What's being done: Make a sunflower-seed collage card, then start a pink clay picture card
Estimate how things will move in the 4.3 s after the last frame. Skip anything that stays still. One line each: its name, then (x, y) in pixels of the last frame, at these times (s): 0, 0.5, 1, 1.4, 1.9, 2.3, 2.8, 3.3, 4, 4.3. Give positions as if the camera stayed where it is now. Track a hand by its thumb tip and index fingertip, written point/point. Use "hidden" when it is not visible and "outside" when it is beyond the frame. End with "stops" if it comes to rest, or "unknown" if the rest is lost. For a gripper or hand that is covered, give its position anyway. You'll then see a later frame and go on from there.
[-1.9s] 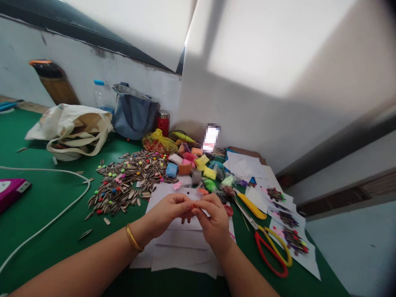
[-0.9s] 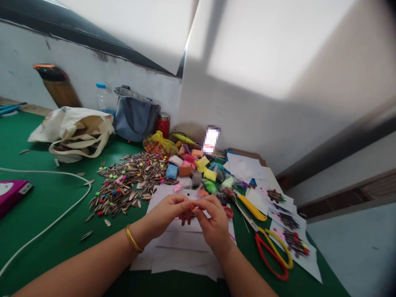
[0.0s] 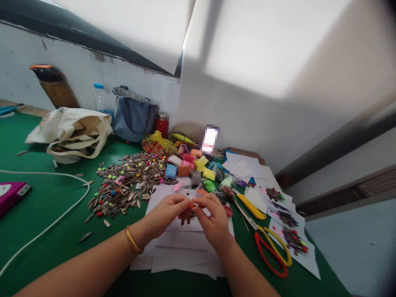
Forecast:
small bag of orange clay: (203, 192) (203, 192) (203, 192) (203, 192) (203, 192) (203, 192) (203, 192) (203, 192) (202, 193) (195, 194)
left hand: (194, 201)/(191, 213) (194, 202)/(192, 214) (182, 200)/(184, 200) (180, 203)/(182, 204) (179, 202)/(181, 204) (179, 202)/(181, 204) (178, 202)/(181, 204) (179, 202)/(180, 205) (181, 199)/(181, 202) (185, 194)/(185, 191)
right hand: (194, 208)/(191, 203) (194, 207)/(190, 204) (200, 202)/(198, 199) (203, 209)/(199, 209) (201, 211)/(199, 210) (199, 211)/(198, 211) (199, 211)/(197, 209) (198, 210)/(195, 211) (205, 197)/(206, 192) (200, 199)/(198, 193)

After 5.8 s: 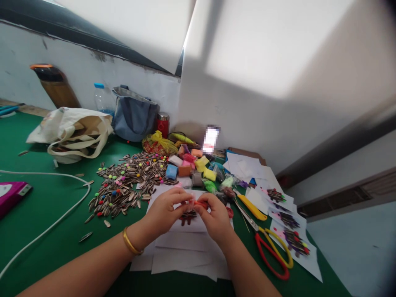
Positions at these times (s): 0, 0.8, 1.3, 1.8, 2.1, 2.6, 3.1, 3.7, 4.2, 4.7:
small bag of orange clay: (199, 204) (197, 206) (197, 206) (197, 206) (198, 207) (200, 207) (203, 190) (198, 196) stops
small orange clay ball: hidden hidden hidden hidden hidden hidden (180, 183) (192, 202) (194, 203) (193, 207)
left hand: (191, 204)/(195, 197) (190, 206)/(193, 204) (191, 204)/(193, 203) (191, 206)/(195, 206) (192, 201)/(193, 206) (193, 203)/(191, 204) (178, 183)/(181, 181) (194, 201)/(190, 204) (196, 207)/(194, 208) (196, 210)/(193, 213)
right hand: (196, 204)/(198, 205) (193, 206)/(195, 210) (194, 205)/(196, 207) (193, 207)/(197, 206) (197, 204)/(203, 205) (194, 205)/(196, 200) (206, 194)/(201, 185) (191, 211)/(191, 197) (199, 205)/(194, 204) (196, 208)/(193, 211)

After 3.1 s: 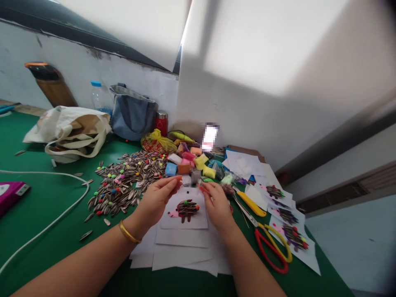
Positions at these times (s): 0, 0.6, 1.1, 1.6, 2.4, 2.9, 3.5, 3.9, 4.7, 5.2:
small orange clay ball: (179, 181) (191, 200) (193, 200) (193, 204) (192, 203) (193, 204) (192, 205) (188, 195) (180, 186) (181, 188)
left hand: (177, 181)/(180, 179) (193, 198)/(189, 201) (195, 204)/(193, 205) (195, 207)/(193, 210) (195, 200)/(192, 213) (195, 202)/(192, 216) (195, 203)/(191, 214) (189, 194)/(189, 198) (180, 184)/(185, 181) (180, 187)/(183, 186)
right hand: (205, 192)/(201, 183) (190, 208)/(190, 195) (198, 202)/(193, 201) (195, 205)/(192, 208) (194, 207)/(190, 201) (192, 207)/(189, 207) (192, 208)/(190, 208) (211, 195)/(204, 191) (224, 189)/(216, 186) (219, 190)/(212, 189)

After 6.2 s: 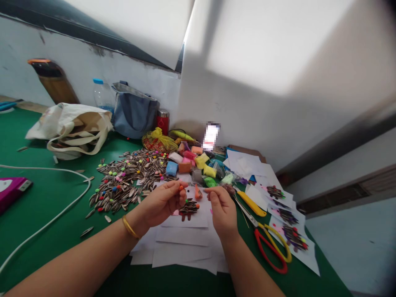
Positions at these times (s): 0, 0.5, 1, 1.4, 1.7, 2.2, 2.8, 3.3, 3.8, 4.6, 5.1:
small orange clay ball: (181, 188) (186, 188) (192, 202) (187, 208) stops
bag of pale green clay: (228, 178) (228, 178) (228, 178) (228, 178) (228, 178) (228, 178) (228, 178) (229, 174) (194, 191) (193, 197) (193, 200)
left hand: (181, 185)/(185, 185) (186, 190)/(187, 187) (192, 199)/(192, 194) (183, 210)/(183, 212) (181, 211)/(181, 212) (181, 211)/(180, 212) (182, 206)/(179, 208) (183, 197)/(179, 199) (184, 192)/(186, 185) (187, 197)/(186, 200) (186, 199)/(183, 205)
right hand: (213, 193)/(206, 192) (208, 195)/(202, 192) (192, 203)/(189, 202) (191, 210)/(189, 210) (191, 210)/(187, 210) (189, 210)/(186, 210) (210, 189)/(210, 189) (225, 176)/(233, 172) (199, 199)/(193, 181) (195, 201)/(190, 194) (194, 203)/(189, 198)

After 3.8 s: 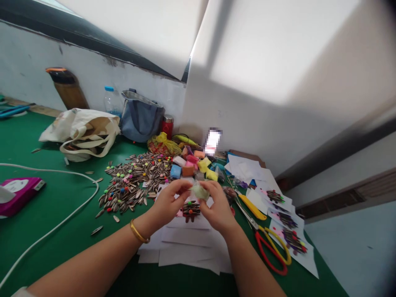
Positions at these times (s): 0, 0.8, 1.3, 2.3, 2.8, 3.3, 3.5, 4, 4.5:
bag of pale green clay: (200, 192) (198, 198) (199, 201) (203, 198) (209, 195) (219, 190) (220, 192) (226, 196) (226, 196)
small pale green clay ball: hidden hidden hidden (190, 195) (184, 188) (189, 187) (188, 190) (198, 197) (199, 203)
left hand: (189, 193)/(192, 187) (192, 198)/(191, 201) (191, 201)/(188, 206) (194, 198)/(191, 197) (187, 189)/(185, 189) (190, 186)/(186, 186) (190, 187)/(185, 191) (198, 198)/(199, 198) (200, 201)/(198, 209)
right hand: (203, 201)/(198, 183) (200, 202)/(195, 196) (198, 204)/(194, 200) (202, 203)/(197, 194) (207, 196)/(205, 191) (221, 193)/(220, 188) (217, 192)/(216, 180) (201, 202)/(197, 200) (197, 206)/(196, 200)

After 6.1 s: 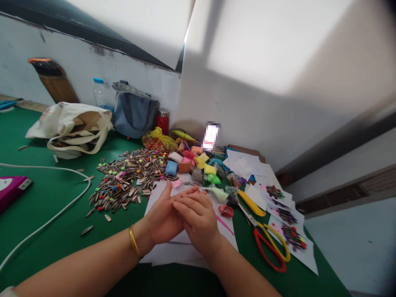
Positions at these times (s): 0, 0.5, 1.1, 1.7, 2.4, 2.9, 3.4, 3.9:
small pale green clay ball: hidden hidden (169, 207) (169, 206) (163, 213) (184, 208) (200, 203) (198, 199)
left hand: (174, 179)/(196, 187) (162, 172)/(183, 174) (160, 172)/(182, 174) (156, 171)/(181, 172) (156, 172)/(179, 174) (160, 174)/(180, 176) (186, 191)/(185, 190) (186, 193)/(188, 192)
right hand: (182, 211)/(173, 202) (167, 230)/(164, 206) (172, 230)/(166, 215) (171, 228)/(166, 214) (179, 222)/(164, 208) (176, 214)/(172, 212) (203, 204)/(200, 203) (200, 198)/(197, 197)

